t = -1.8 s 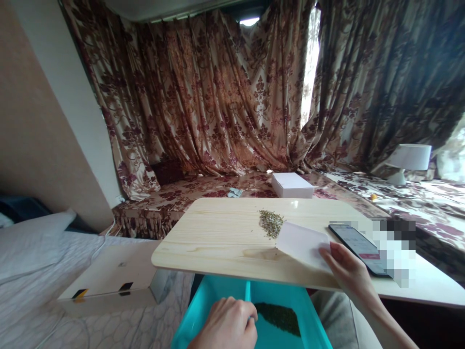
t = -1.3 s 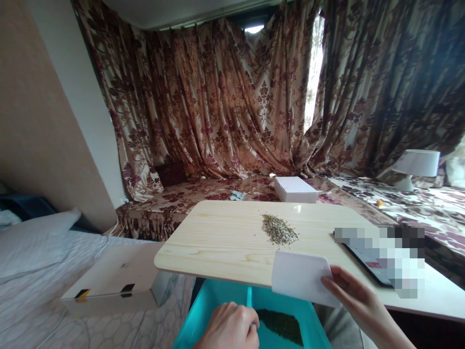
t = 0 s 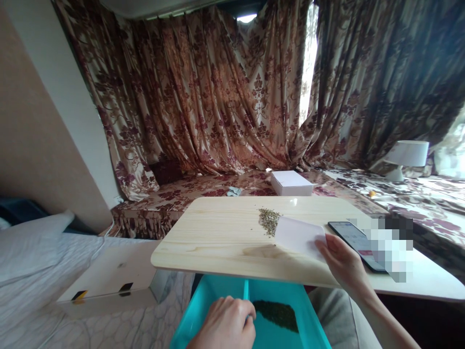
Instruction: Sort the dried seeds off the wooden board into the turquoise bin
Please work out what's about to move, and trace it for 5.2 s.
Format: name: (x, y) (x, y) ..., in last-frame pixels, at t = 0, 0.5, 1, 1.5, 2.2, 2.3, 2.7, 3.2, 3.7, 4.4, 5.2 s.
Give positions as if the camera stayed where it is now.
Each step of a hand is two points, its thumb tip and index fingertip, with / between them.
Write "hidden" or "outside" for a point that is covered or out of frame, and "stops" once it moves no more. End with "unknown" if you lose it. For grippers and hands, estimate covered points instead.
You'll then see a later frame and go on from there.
white paper card: (300, 238) (298, 240) (319, 264) (326, 237) (311, 236) (310, 236) (306, 256) (307, 238) (301, 235) (296, 250) (282, 260)
turquoise divided bin: (249, 316) (251, 320) (253, 316) (308, 325) (309, 333) (310, 332) (310, 327) (309, 327) (309, 331) (306, 326) (301, 328)
left hand: (244, 317)/(253, 319) (245, 316)/(256, 318) (248, 322)/(257, 326) (306, 341)/(301, 345) outside outside outside outside outside outside/(304, 345) outside/(298, 345)
right hand: (312, 241)/(315, 238) (312, 241)/(314, 241) (340, 265)/(339, 259) (343, 240)/(344, 239) (326, 239)/(327, 238) (326, 240)/(326, 238) (322, 257)/(322, 254) (320, 239)/(322, 237) (315, 238)/(316, 236) (311, 253)/(313, 252) (298, 258)/(298, 258)

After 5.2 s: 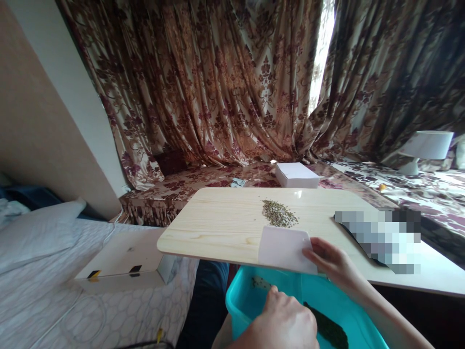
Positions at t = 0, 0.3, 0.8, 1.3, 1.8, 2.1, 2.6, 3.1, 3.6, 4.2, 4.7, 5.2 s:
white paper card: (286, 249) (327, 227) (317, 222) (319, 223) (318, 225) (318, 225) (319, 225) (321, 229) (322, 229) (318, 229) (314, 235) (318, 229)
turquoise divided bin: (303, 313) (285, 310) (267, 311) (267, 310) (266, 310) (264, 312) (264, 310) (264, 312) (265, 312) (266, 312) (266, 308) (265, 306)
left hand: (306, 337)/(299, 329) (277, 323)/(283, 331) (260, 317)/(270, 316) (262, 314)/(272, 311) (261, 314)/(271, 311) (259, 314)/(269, 311) (260, 310)/(271, 310) stops
right hand: (303, 248)/(303, 249) (343, 232)/(345, 229) (332, 222)/(333, 220) (338, 226)/(337, 222) (336, 228)/(335, 223) (338, 228)/(337, 224) (337, 228)/(336, 224) (342, 229)/(339, 223) (341, 229)/(339, 224) (336, 230)/(335, 226) (332, 233)/(330, 231) (337, 232)/(337, 229)

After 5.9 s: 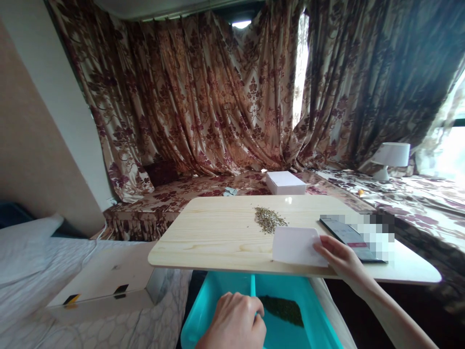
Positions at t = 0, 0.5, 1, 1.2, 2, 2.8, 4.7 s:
white paper card: (298, 246) (317, 232) (308, 230) (303, 232) (304, 234) (295, 245) (308, 248)
turquoise divided bin: (258, 314) (277, 321) (291, 327) (301, 326) (302, 329) (301, 332) (292, 318)
left hand: (252, 315)/(263, 314) (279, 325)/(279, 330) (285, 330)/(291, 336) (297, 330)/(298, 330) (298, 335)/(296, 341) (297, 336)/(295, 341) (287, 331)/(289, 334)
right hand: (312, 243)/(310, 242) (332, 234)/(333, 234) (321, 230)/(323, 229) (316, 231)/(319, 231) (318, 236)/(321, 235) (308, 244)/(310, 243) (338, 236)/(331, 227)

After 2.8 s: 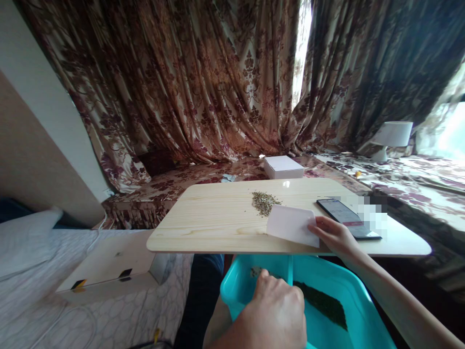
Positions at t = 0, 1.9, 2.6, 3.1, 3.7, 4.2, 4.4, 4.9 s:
white paper card: (292, 226) (305, 228) (302, 226) (300, 226) (306, 229) (300, 226) (297, 226) (297, 208)
turquoise divided bin: (296, 304) (288, 292) (283, 294) (281, 296) (279, 295) (265, 297) stops
left hand: (292, 308)/(291, 312) (283, 304)/(285, 306) (275, 306)/(284, 309) (276, 305)/(283, 305) (272, 304)/(281, 305) (262, 292)/(267, 303) (258, 287)/(264, 296) (261, 289)/(268, 295)
right hand: (305, 225)/(307, 223) (336, 216)/(328, 208) (312, 236)/(304, 215) (308, 236)/(300, 212) (319, 211)/(311, 205) (315, 217)/(308, 209) (313, 225)/(309, 222) (311, 208)/(308, 203)

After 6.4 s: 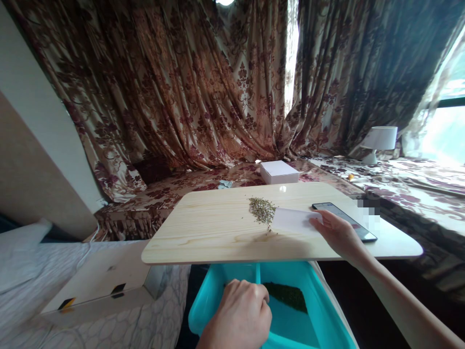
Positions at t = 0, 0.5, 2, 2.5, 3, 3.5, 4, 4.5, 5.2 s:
white paper card: (295, 221) (296, 226) (290, 228) (287, 232) (293, 239) (297, 221) (289, 224) stops
turquoise divided bin: (264, 307) (262, 307) (257, 304) (257, 305) (257, 305) (257, 285) (255, 292) (253, 294) (253, 303)
left hand: (260, 300)/(269, 304) (256, 299)/(267, 301) (251, 296)/(261, 298) (251, 297)/(261, 300) (251, 297)/(261, 301) (257, 301)/(267, 302) (252, 299)/(262, 301) (250, 298)/(260, 301) (248, 296)/(259, 300)
right hand: (308, 218)/(309, 215) (308, 222)/(308, 219) (302, 221)/(301, 220) (298, 224)/(297, 222) (305, 235)/(304, 237) (310, 217)/(311, 216) (300, 218)/(298, 215) (302, 219)/(303, 217) (300, 218)/(299, 217)

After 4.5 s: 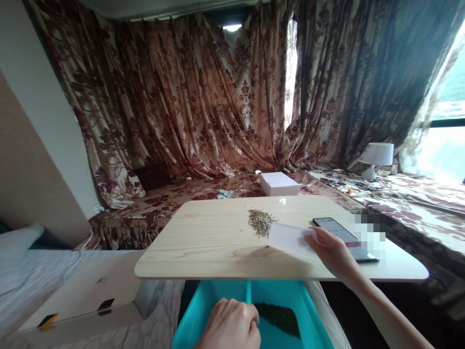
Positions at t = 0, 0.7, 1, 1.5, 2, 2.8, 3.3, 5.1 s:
white paper card: (292, 240) (289, 240) (282, 240) (281, 254) (266, 237) (292, 236) (308, 235) (299, 233)
turquoise divided bin: (251, 318) (250, 328) (246, 329) (242, 329) (231, 327) (272, 318) (273, 319) hidden
left hand: (248, 323)/(258, 326) (246, 320)/(258, 325) (242, 319)/(252, 322) (236, 317)/(247, 320) (227, 314)/(237, 316) (269, 331)/(278, 338) (269, 338)/(277, 319) unknown
right hand: (303, 236)/(303, 233) (301, 234)/(299, 233) (292, 234)/(292, 234) (293, 244)/(294, 247) (273, 230)/(275, 234) unknown

